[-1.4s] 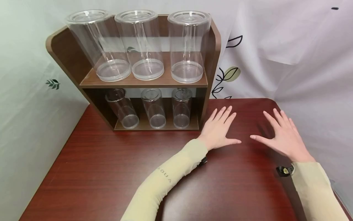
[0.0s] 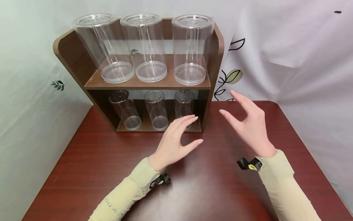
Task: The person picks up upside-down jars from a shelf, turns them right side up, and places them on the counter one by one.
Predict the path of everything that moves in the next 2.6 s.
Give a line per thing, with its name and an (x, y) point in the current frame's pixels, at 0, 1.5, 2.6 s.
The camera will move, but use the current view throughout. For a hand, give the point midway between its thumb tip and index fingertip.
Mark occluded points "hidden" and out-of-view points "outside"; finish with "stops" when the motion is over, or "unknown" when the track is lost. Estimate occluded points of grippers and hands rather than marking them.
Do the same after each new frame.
left hand: (197, 130) (179, 50) (184, 34)
right hand: (225, 102) (213, 74) (213, 73)

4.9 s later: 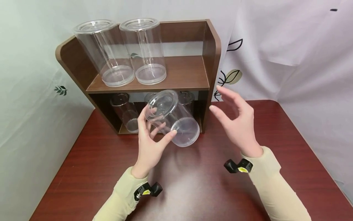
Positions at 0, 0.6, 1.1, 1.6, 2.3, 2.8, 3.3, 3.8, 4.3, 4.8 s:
large clear plastic jar: (173, 118) (184, 127) (190, 129) (196, 128) (221, 135) (225, 133) (226, 134) (229, 133) (236, 126) (234, 110)
left hand: (159, 119) (170, 126) (175, 128) (171, 129) (106, 109) (74, 91) (69, 72) (67, 71) (71, 72) (71, 73)
right hand: (213, 98) (198, 138) (201, 142) (211, 135) (228, 128) (233, 127) (235, 128) (237, 126) (246, 118) (241, 100)

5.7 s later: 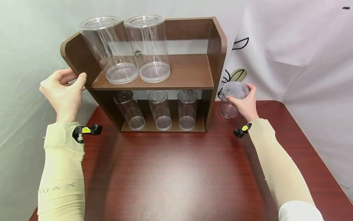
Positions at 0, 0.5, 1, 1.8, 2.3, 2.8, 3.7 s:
right hand: (237, 89) (240, 84) (241, 74) (231, 74) (202, 96) (182, 108) (163, 52)

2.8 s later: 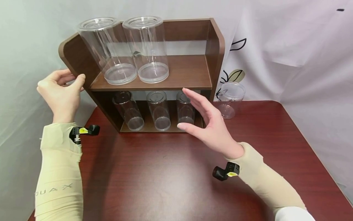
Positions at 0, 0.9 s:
right hand: (181, 108) (162, 52)

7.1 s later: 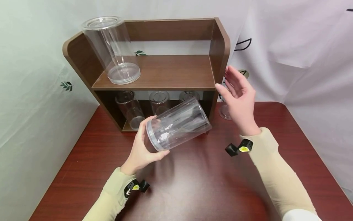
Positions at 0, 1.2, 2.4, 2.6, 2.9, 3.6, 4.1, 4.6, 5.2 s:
large clear plastic jar: (178, 125) (125, 127) (92, 128) stops
left hand: (159, 135) (113, 123) (75, 123) (74, 123) (74, 122) (71, 119) (69, 110) (89, 85) (92, 51)

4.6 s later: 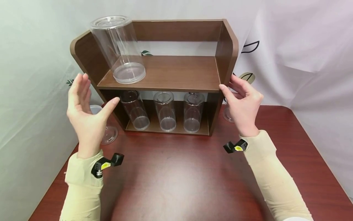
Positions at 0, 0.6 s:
left hand: (95, 84) (99, 50)

